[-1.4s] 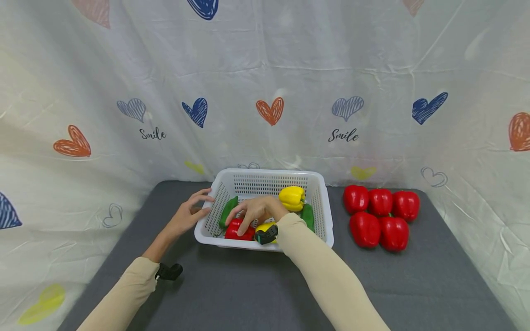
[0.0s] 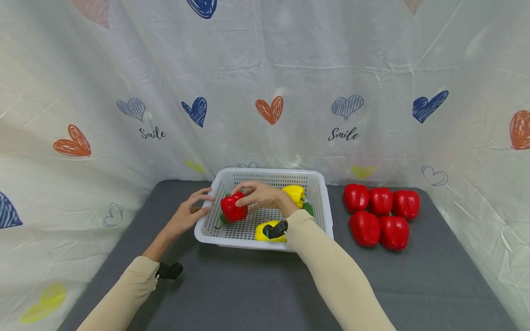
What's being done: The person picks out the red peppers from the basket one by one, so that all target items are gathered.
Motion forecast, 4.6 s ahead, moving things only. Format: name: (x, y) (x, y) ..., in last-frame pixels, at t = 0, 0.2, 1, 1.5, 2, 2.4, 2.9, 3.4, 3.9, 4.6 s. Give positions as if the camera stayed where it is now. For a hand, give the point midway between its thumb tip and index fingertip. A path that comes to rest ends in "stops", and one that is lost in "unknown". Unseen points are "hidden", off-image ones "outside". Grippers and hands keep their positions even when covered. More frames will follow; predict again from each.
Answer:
red bell pepper: (234, 207) (236, 202) (244, 187) (260, 179) (276, 181) (290, 182) (309, 184) (335, 189) (365, 195) (389, 204)
right hand: (231, 201) (233, 197) (243, 182) (260, 174) (276, 175) (291, 177) (311, 179) (338, 182) (367, 189) (391, 198)

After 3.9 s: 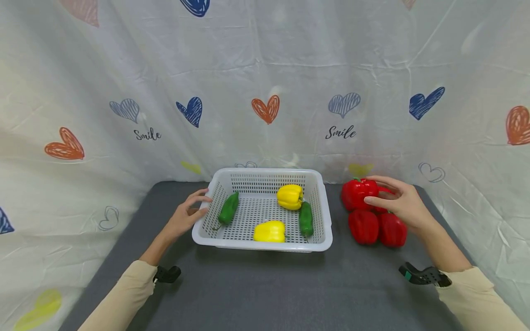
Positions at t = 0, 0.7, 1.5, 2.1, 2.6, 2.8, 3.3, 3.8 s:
red bell pepper: (363, 194) (387, 202) (412, 211) (432, 222) (427, 231) (425, 231) (421, 230) (421, 229)
right hand: (365, 187) (389, 196) (416, 205) (435, 215) (429, 224) (426, 224) stops

